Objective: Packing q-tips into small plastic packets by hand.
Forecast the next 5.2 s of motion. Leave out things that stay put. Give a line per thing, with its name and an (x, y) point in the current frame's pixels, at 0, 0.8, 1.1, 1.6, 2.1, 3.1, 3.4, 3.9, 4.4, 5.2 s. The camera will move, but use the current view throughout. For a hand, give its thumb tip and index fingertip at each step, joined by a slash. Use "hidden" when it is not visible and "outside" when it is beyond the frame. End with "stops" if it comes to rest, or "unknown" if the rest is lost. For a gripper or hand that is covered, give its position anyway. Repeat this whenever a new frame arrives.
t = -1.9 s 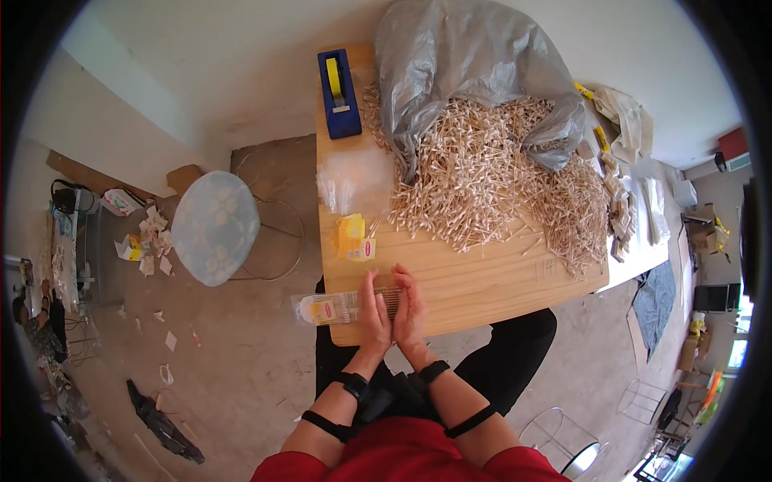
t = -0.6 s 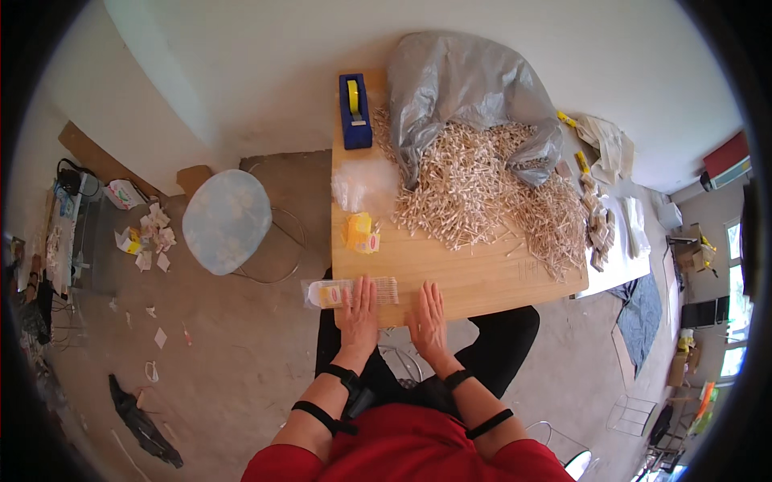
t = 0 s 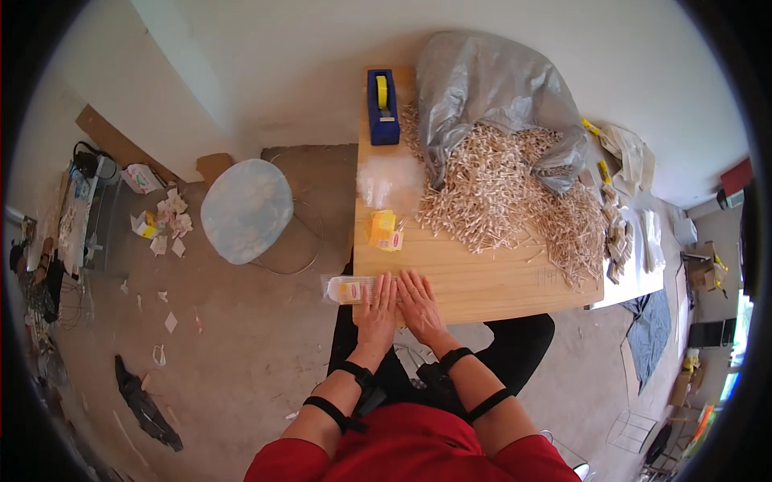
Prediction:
small bunch of wooden q-tips: (388, 289) (389, 291) (387, 292) (385, 292) (384, 291) (379, 291) stops
left hand: (387, 313)/(391, 280) (376, 327)/(362, 278) (374, 327)/(363, 279) unknown
right hand: (400, 304)/(399, 279) (404, 303)/(402, 279) (393, 306)/(390, 280) (389, 305)/(387, 281) (385, 306)/(383, 281) (384, 316)/(392, 279) (385, 308)/(382, 275) (383, 306)/(383, 277) (380, 307)/(377, 277) (398, 283)/(394, 265)

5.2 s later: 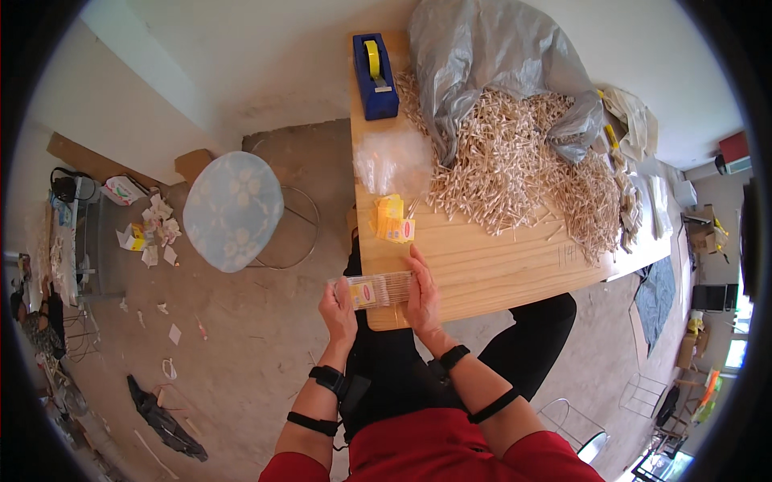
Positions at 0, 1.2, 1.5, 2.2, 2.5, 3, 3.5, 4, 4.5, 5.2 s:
small bunch of wooden q-tips: (388, 289) (373, 291) (371, 290) (371, 293) (365, 293) (371, 292) (369, 289) (365, 289) (366, 289) (372, 291)
left hand: (343, 279)/(348, 289) (363, 310)/(347, 284) (386, 322)/(377, 283) (341, 282)/(348, 293) (344, 281)/(347, 298) (341, 281)/(347, 296) (355, 315)/(357, 308) (351, 307)/(352, 304) (359, 315)/(358, 293) (390, 330)/(385, 290)
right hand: (414, 276)/(407, 257) (410, 308)/(406, 293) (408, 297)/(405, 278) (394, 281)/(388, 265) (385, 282)/(380, 264) (394, 276)/(392, 257) (394, 314)/(394, 305) (387, 308)/(391, 303) (392, 304)/(394, 300) (436, 296)/(436, 287)

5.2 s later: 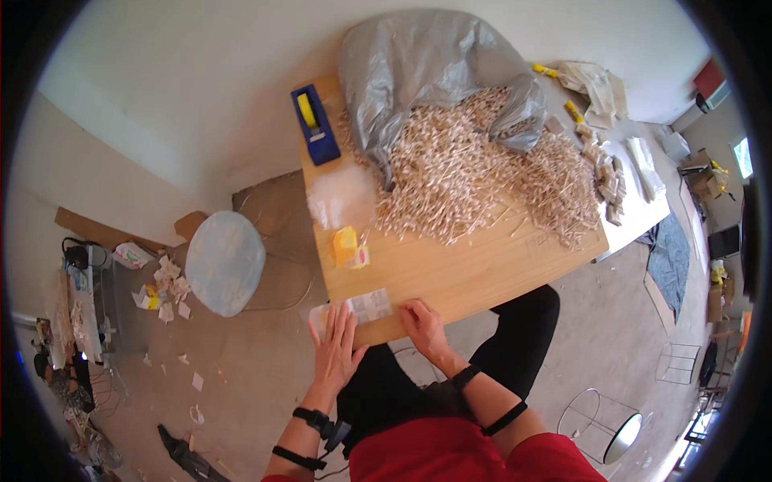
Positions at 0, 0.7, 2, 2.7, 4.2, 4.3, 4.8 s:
left hand: (366, 351)/(352, 315) (431, 261)/(422, 238) (405, 297)/(399, 272) (404, 310)/(401, 297) (413, 320)/(410, 303) (412, 318)/(409, 296) (417, 324)/(417, 304)
right hand: (403, 313)/(401, 305) (436, 261)/(435, 245) (420, 283)/(412, 263) (435, 294)/(435, 283) (430, 292)/(433, 285) (430, 297)/(432, 291) (418, 271)/(423, 266)

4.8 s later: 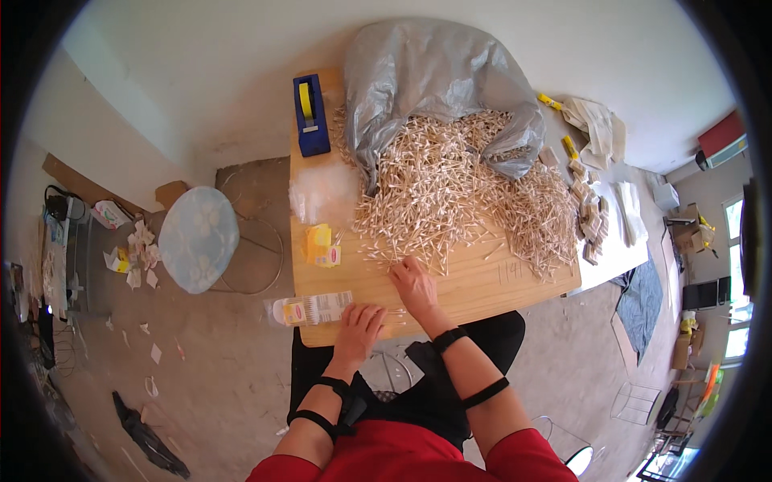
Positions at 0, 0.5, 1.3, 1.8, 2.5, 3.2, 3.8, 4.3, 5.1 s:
right hand: (390, 277)/(395, 273) (395, 272)/(406, 270) (379, 270)/(387, 268) (392, 295)/(395, 291) (406, 281)/(407, 278) (413, 292)/(415, 291) (405, 299)/(408, 299) (402, 298)/(403, 293) (403, 274)/(404, 266)

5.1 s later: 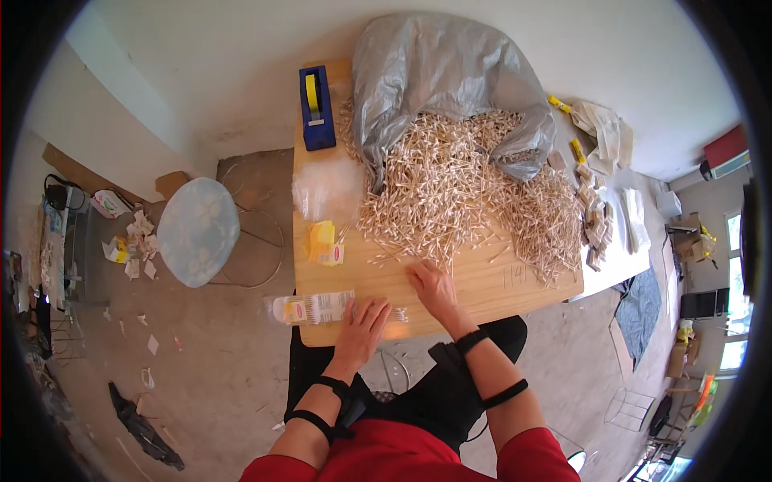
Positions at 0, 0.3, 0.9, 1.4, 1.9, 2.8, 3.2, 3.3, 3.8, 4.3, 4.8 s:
left hand: (380, 327)/(387, 307) (379, 326)/(385, 304) (381, 327)/(388, 306) (381, 325)/(387, 305) (379, 327)/(385, 304) (380, 327)/(387, 304) (382, 327)/(381, 299) (389, 328)/(374, 292) (375, 298)/(353, 272) (378, 297)/(365, 272) (382, 303)/(368, 274)
right hand: (408, 273)/(410, 266) (396, 261)/(397, 255) (404, 280)/(404, 276) (404, 295)/(405, 290) (409, 274)/(413, 272) (399, 261)/(403, 260) (400, 295)/(402, 291) (414, 295)/(414, 290) (415, 300)/(414, 287) (405, 296)/(400, 283) (411, 296)/(408, 284)

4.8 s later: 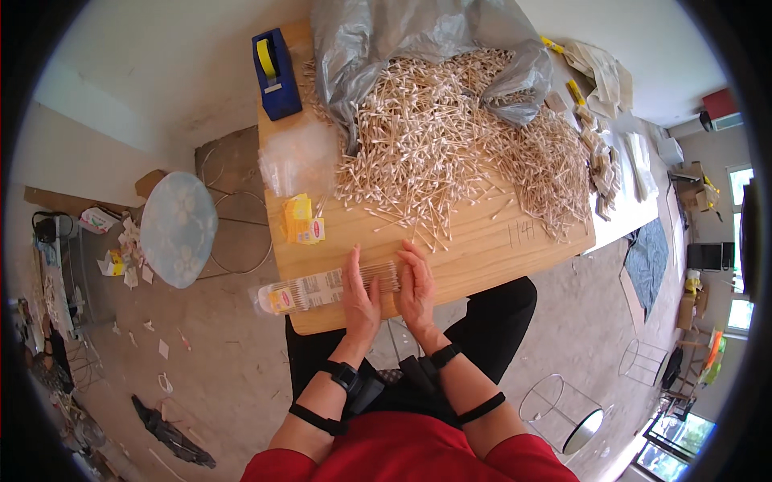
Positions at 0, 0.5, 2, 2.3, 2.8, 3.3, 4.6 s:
small bunch of wooden q-tips: (379, 277) (378, 277) (339, 286) (335, 285) (342, 280) (335, 280) (332, 280)
left hand: (375, 277)/(355, 248) (367, 278)/(348, 249) (320, 286)/(301, 260) (314, 323)/(298, 297) (347, 335)/(343, 309) (346, 348)/(338, 319) (338, 336)/(301, 290)
right hand: (406, 267)/(401, 254) (402, 267)/(394, 253) (370, 280)/(367, 256) (350, 306)/(342, 271) (366, 309)/(362, 278) (343, 295)/(338, 263) (346, 292)/(339, 266)

